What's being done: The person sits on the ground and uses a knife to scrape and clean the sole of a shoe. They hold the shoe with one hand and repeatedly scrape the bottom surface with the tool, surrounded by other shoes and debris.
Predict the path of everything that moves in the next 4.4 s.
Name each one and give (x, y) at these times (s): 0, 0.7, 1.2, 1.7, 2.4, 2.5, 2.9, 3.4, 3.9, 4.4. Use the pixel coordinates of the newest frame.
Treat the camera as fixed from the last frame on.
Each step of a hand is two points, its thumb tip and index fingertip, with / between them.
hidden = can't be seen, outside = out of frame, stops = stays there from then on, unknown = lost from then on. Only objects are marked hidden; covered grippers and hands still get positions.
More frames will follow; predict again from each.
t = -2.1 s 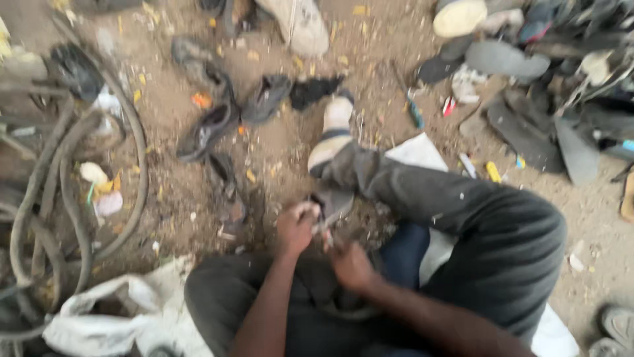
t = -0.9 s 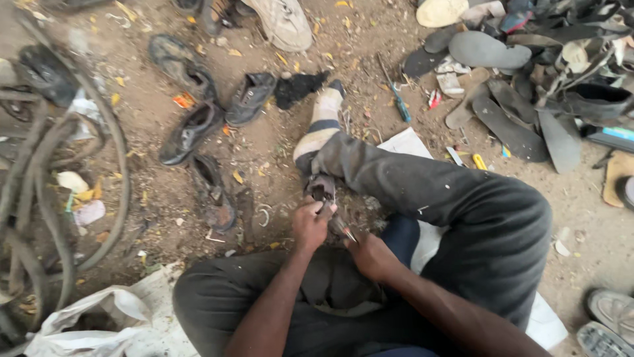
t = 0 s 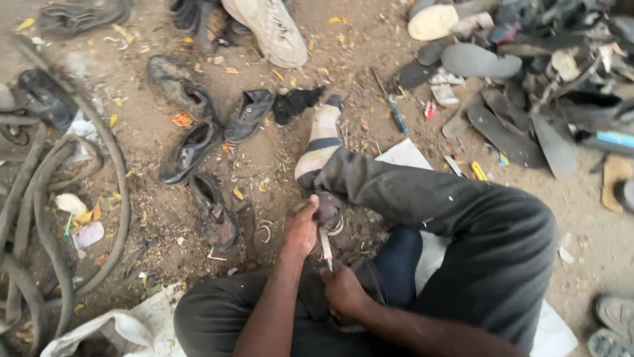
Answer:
knife: (327, 253) (343, 233) (349, 228) (335, 223) (321, 229) (318, 221) (331, 224) (317, 220) (315, 248) (323, 236)
worn dark brown shoe: (325, 210) (305, 208) (301, 200) (302, 197) (291, 198) (292, 200) (304, 195) (301, 202) (292, 203) (302, 194)
left hand: (318, 197)/(325, 196) (322, 215)/(321, 213) (316, 185)/(313, 186) (303, 185)/(304, 199) (277, 184)/(282, 192) (274, 186)/(279, 188) (321, 204)/(310, 195) (300, 194)/(300, 197) (270, 190)/(273, 195) (319, 206)/(301, 214)
right hand: (322, 266)/(323, 260) (343, 244)/(344, 242) (348, 240)/(354, 234) (336, 240)/(334, 232) (324, 246)/(328, 240) (321, 236)/(325, 232) (327, 227)/(334, 224) (322, 242)/(326, 239) (319, 263)/(319, 255) (318, 245)/(327, 243)

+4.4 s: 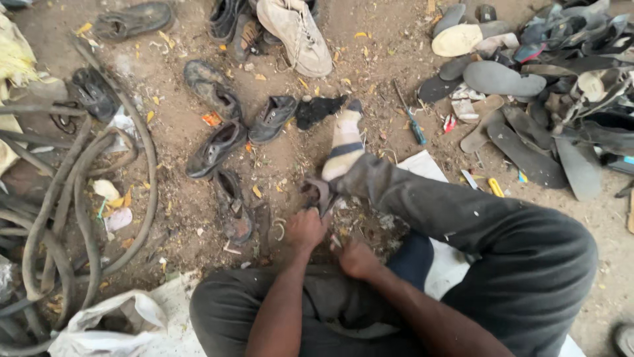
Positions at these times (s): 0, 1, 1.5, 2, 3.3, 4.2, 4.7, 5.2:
knife: (335, 242) (352, 251) (336, 246) (335, 206) (331, 227) (335, 232) (355, 237) (358, 236)
worn dark brown shoe: (317, 198) (327, 208) (319, 210) (318, 209) (315, 218) (320, 239) (300, 213) (311, 221)
left hand: (332, 211)/(315, 218) (332, 210)/(330, 212) (316, 211)/(311, 211) (320, 194)/(304, 189) (315, 208)/(306, 209) (314, 241)/(308, 241) (307, 212)/(295, 202) (331, 241)/(326, 216)
right hand: (330, 250)/(338, 249) (351, 262)/(354, 259) (336, 257)/(339, 251) (339, 214)/(338, 203) (341, 244)/(345, 242) (353, 256)/(350, 248) (359, 246)/(360, 243) (371, 249)/(366, 247)

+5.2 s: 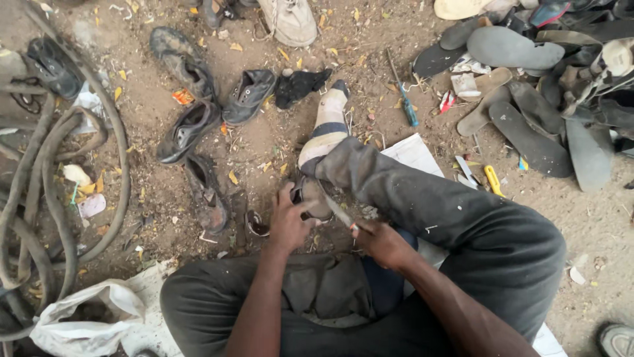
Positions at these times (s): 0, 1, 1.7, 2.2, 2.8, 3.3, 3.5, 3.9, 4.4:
knife: (346, 220) (346, 227) (345, 213) (353, 199) (341, 205) (359, 203) (336, 201) (343, 207) (342, 201)
worn dark brown shoe: (297, 203) (297, 199) (297, 191) (236, 188) hidden hidden hidden hidden hidden
brown shoe sole: (317, 200) (317, 200) (317, 200) (317, 200) (310, 198) (177, 266) hidden hidden hidden
dusty black leather shoe: (206, 194) (206, 194) (206, 194) (206, 194) (206, 194) (206, 194) (206, 194) (206, 194) (279, 199)
left hand: (318, 224)/(313, 199) (319, 221)/(310, 188) (320, 213)/(316, 192) (234, 192)/(234, 192) (308, 163)/(268, 161) (196, 261)/(184, 250) (207, 211)/(197, 197) (209, 176)/(203, 172) (285, 225)/(268, 218)
right hand: (358, 234)/(353, 231) (352, 239)/(351, 236) (352, 222)/(349, 219) (357, 217)/(354, 214) (349, 225)/(350, 221) (366, 225)/(363, 215) (346, 220)/(347, 213) (352, 225)/(354, 213) (349, 222)/(348, 206)

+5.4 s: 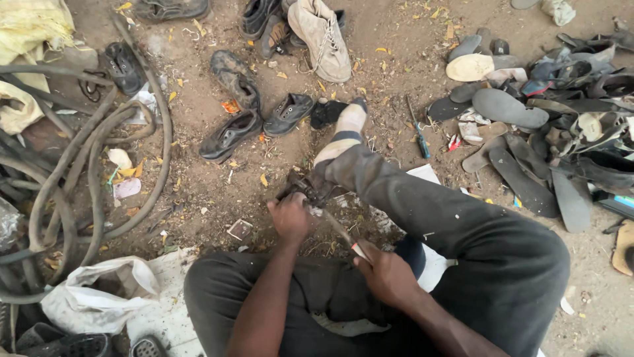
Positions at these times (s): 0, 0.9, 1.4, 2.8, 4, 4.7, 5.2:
knife: (347, 239) (329, 222) (337, 232) (319, 254) (340, 254) (344, 252) (346, 250)
dusty black leather shoe: (305, 191) (306, 187) (306, 187) (310, 189) (342, 210) (351, 208) (330, 218)
left hand: (309, 208)/(305, 199) (313, 216)/(314, 216) (312, 217)/(311, 217) (316, 209)/(313, 210) (340, 217)/(339, 223) (354, 209)/(354, 202) (333, 224)/(335, 218)
right hand: (358, 261)/(361, 243) (341, 244)/(342, 227) (340, 243)/(344, 234) (320, 267)/(318, 259) (334, 276)/(336, 266) (322, 271)/(320, 270) (346, 260)/(345, 255)

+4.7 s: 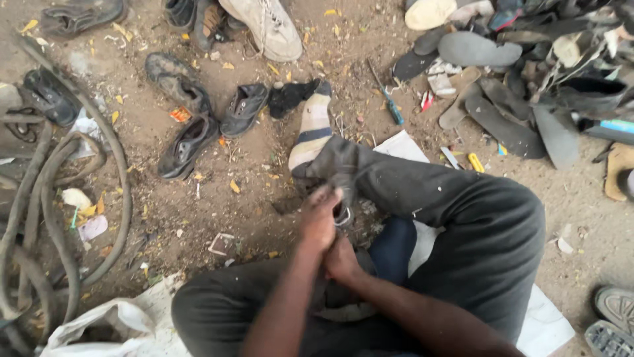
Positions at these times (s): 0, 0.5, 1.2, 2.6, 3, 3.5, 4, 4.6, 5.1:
knife: (338, 235) (340, 233) (316, 211) (317, 211) (322, 235) (328, 258) (330, 253) (337, 225) (322, 239)
dusty black leather shoe: (327, 201) (309, 212) (306, 197) (292, 204) (288, 209) (287, 205) (286, 200) (287, 184) (285, 190)
left hand: (337, 193)/(337, 185) (321, 210)/(322, 203) (300, 193)/(295, 191) (297, 185)/(290, 180) (287, 191)/(287, 188) (285, 187)/(285, 181) (305, 226)/(289, 219) (308, 206)/(297, 203) (301, 211)/(296, 216)
right hand: (321, 257)/(320, 256) (342, 243)/(341, 238) (315, 224)/(316, 218) (319, 221)/(319, 212) (324, 244)/(325, 233) (337, 272)/(339, 266) (333, 265)/(336, 257) (337, 234)/(339, 227) (326, 248)/(327, 239)

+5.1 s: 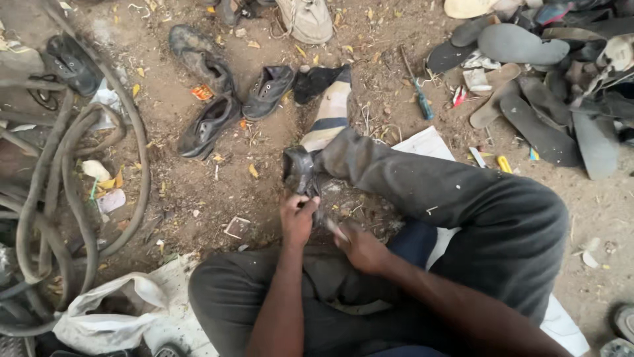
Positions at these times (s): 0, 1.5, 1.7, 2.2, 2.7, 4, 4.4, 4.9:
knife: (335, 229) (310, 188) (318, 209) (341, 221) (362, 222) (327, 223) (333, 226) (340, 208)
dusty black leather shoe: (301, 177) (285, 193) (286, 199) (293, 222) (243, 286) (234, 187) (583, 13) hidden
dark shoe sole: hidden (319, 194) (319, 194) (319, 194) (319, 194) (319, 194) (319, 194) (281, 208)
left hand: (315, 199)/(310, 204) (305, 209)/(295, 209) (308, 212)/(300, 212) (318, 229)/(311, 229) (285, 288)/(270, 289) (259, 192)/(243, 197) (379, 140)/(364, 105) (264, 225)/(256, 222)
right hand: (338, 238)/(339, 229) (321, 202)/(324, 202) (334, 229)/(338, 229) (356, 236)/(345, 218) (386, 245)/(376, 224) (339, 244)/(336, 237) (338, 237)/(333, 229) (352, 227)/(350, 215)

